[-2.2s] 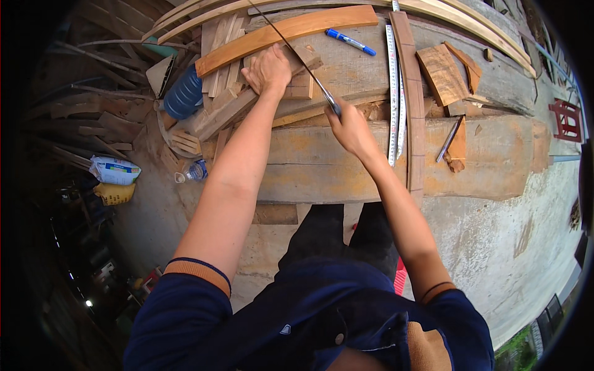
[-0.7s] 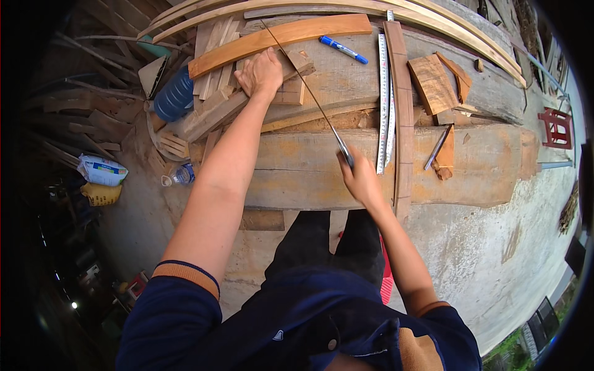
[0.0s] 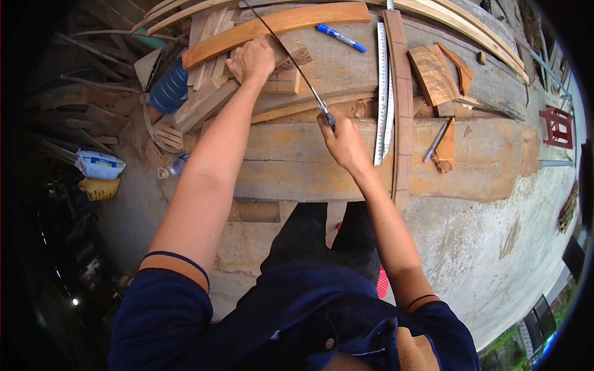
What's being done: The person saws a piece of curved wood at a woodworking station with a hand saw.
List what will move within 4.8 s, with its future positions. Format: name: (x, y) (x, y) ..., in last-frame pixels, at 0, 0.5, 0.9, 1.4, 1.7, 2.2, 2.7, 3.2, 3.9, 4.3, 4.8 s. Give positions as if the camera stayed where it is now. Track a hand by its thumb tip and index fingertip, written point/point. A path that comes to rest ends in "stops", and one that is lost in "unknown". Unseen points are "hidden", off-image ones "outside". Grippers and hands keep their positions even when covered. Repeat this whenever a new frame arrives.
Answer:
hand saw with dark handle: (293, 62) (291, 51) (315, 100) (298, 65) (324, 116) (315, 96) (307, 81) (296, 61) (326, 111) (296, 61) (293, 50)
right hand: (324, 120)/(327, 122) (321, 115)/(325, 116) (346, 166)/(346, 158) (324, 120)/(334, 122) (354, 186)/(358, 180) (344, 162)/(347, 160) (335, 142)/(340, 143) (326, 119)/(333, 120) (356, 180)/(359, 176) (324, 117)/(330, 120) (320, 102)/(331, 110)

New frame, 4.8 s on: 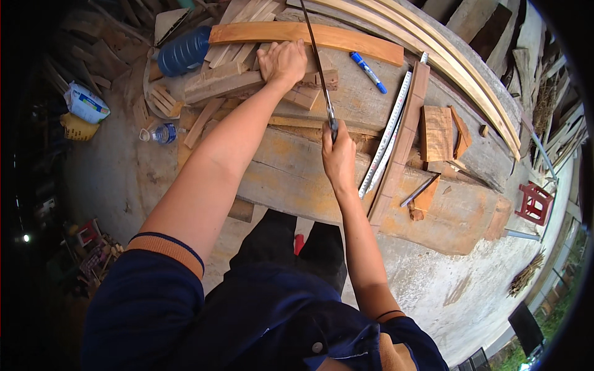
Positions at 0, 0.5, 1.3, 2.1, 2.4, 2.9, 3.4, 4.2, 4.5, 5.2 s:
hand saw with dark handle: (319, 67) (320, 63) (326, 133) (321, 67) (327, 132) (320, 84) (319, 61) (317, 82) (322, 74) (323, 57)
thick brown curved wood piece: (260, 78) (261, 76) (254, 78) (262, 76) (256, 77) (261, 76) (261, 72) (262, 77) (260, 77) (261, 59)
left hand: (302, 43)/(293, 55) (302, 40)/(292, 52) (295, 40)/(287, 54) (302, 39)/(293, 54) (293, 40)/(285, 54) (304, 44)/(296, 56) (303, 34)/(293, 46) (303, 97)/(306, 53) (283, 97)/(300, 53) (295, 68)/(298, 27)
right hand: (327, 125)/(333, 135) (328, 118)/(333, 128) (330, 207)/(333, 203) (328, 129)/(332, 131) (329, 204)/(332, 199) (318, 153)/(322, 153) (323, 117)/(327, 119) (312, 154)/(318, 149) (313, 144)/(318, 140) (320, 111)/(329, 112)

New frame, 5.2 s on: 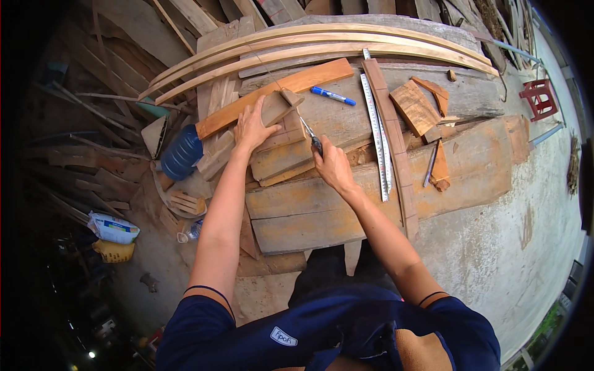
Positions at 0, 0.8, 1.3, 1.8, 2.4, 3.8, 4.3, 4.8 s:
hand saw with dark handle: (291, 106) (275, 120) (277, 114) (308, 107) (307, 142) (316, 153) (324, 166) (312, 152)
thick brown curved wood piece: (248, 133) (249, 150) (249, 152) (247, 158) (247, 158) (245, 150) stops
left hand: (278, 126)/(261, 92) (276, 145)/(249, 117) (262, 109)/(257, 110) (260, 111)/(257, 117) (259, 113)/(257, 118) (263, 110)/(262, 115) stops
right hand: (315, 149)/(322, 146) (313, 166)/(318, 161) (312, 165)/(318, 160) (340, 155)/(350, 164) (353, 186)/(358, 184) (367, 205)/(370, 199) (365, 222)/(365, 213) (350, 208)/(353, 203)

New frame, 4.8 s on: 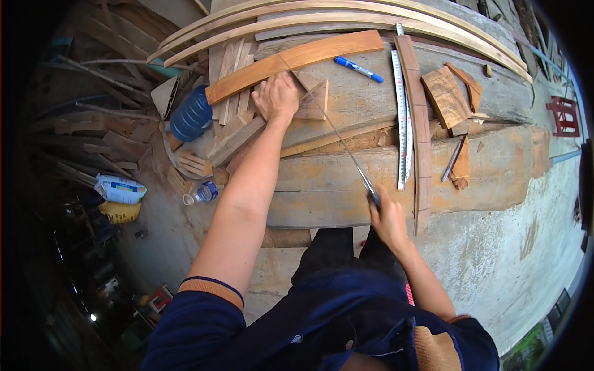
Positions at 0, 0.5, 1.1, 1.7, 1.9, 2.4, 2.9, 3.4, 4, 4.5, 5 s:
hand saw with dark handle: (334, 128) (332, 127) (348, 151) (345, 152) (328, 100) (323, 105) (313, 86) (338, 121) (339, 123) (327, 104) (310, 78)
thick brown curved wood piece: (259, 121) (258, 119) (260, 119) (257, 116) (268, 112) (263, 114) (266, 111) (265, 112) (264, 113) (264, 110) (266, 108)
right hand: (366, 194)/(370, 189) (365, 194)/(369, 188) (374, 218)/(377, 209) (371, 212)/(374, 206) (347, 146)/(351, 147) (349, 155)/(354, 153) (340, 144)/(345, 140) (367, 178)/(371, 176) (369, 176)/(370, 171) (353, 150)/(355, 146) (346, 133)/(349, 130)

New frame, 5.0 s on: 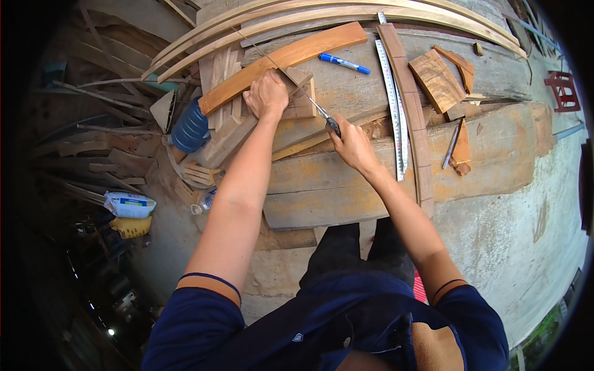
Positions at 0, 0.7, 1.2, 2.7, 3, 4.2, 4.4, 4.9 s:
hand saw with dark handle: (291, 80) (323, 121) (311, 104) (325, 123) (311, 104) (323, 117) (322, 113) (297, 100)
right hand: (333, 130)/(335, 127) (359, 172)/(360, 167) (344, 151)/(347, 147) (358, 174)/(363, 175) (341, 148)/(346, 148) (358, 176)/(361, 173) (358, 168)/(361, 165) (329, 156)/(335, 153)

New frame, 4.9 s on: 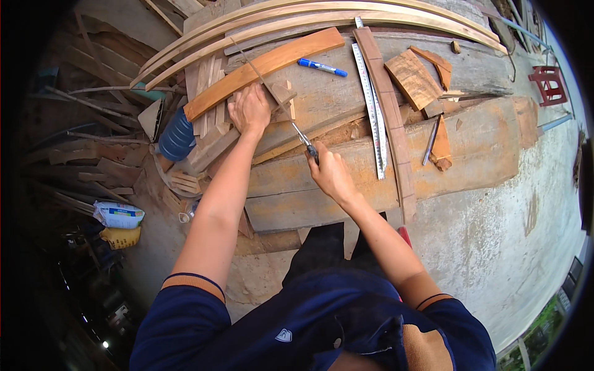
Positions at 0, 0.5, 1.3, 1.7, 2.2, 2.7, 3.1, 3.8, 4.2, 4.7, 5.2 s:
hand saw with dark handle: (278, 102) (293, 110) (313, 130) (297, 115) (281, 90) (292, 96) (306, 126) (285, 87) (312, 127) (316, 133) (308, 130)
right hand: (311, 156)/(316, 152) (325, 154)/(329, 150) (355, 189)/(356, 183) (335, 162)/(338, 159) (321, 142)/(325, 139) (322, 140)/(327, 139) (345, 180)/(348, 176) (323, 136)/(327, 135) (352, 183)/(354, 176) (356, 194)/(357, 185) (349, 188)/(352, 182)

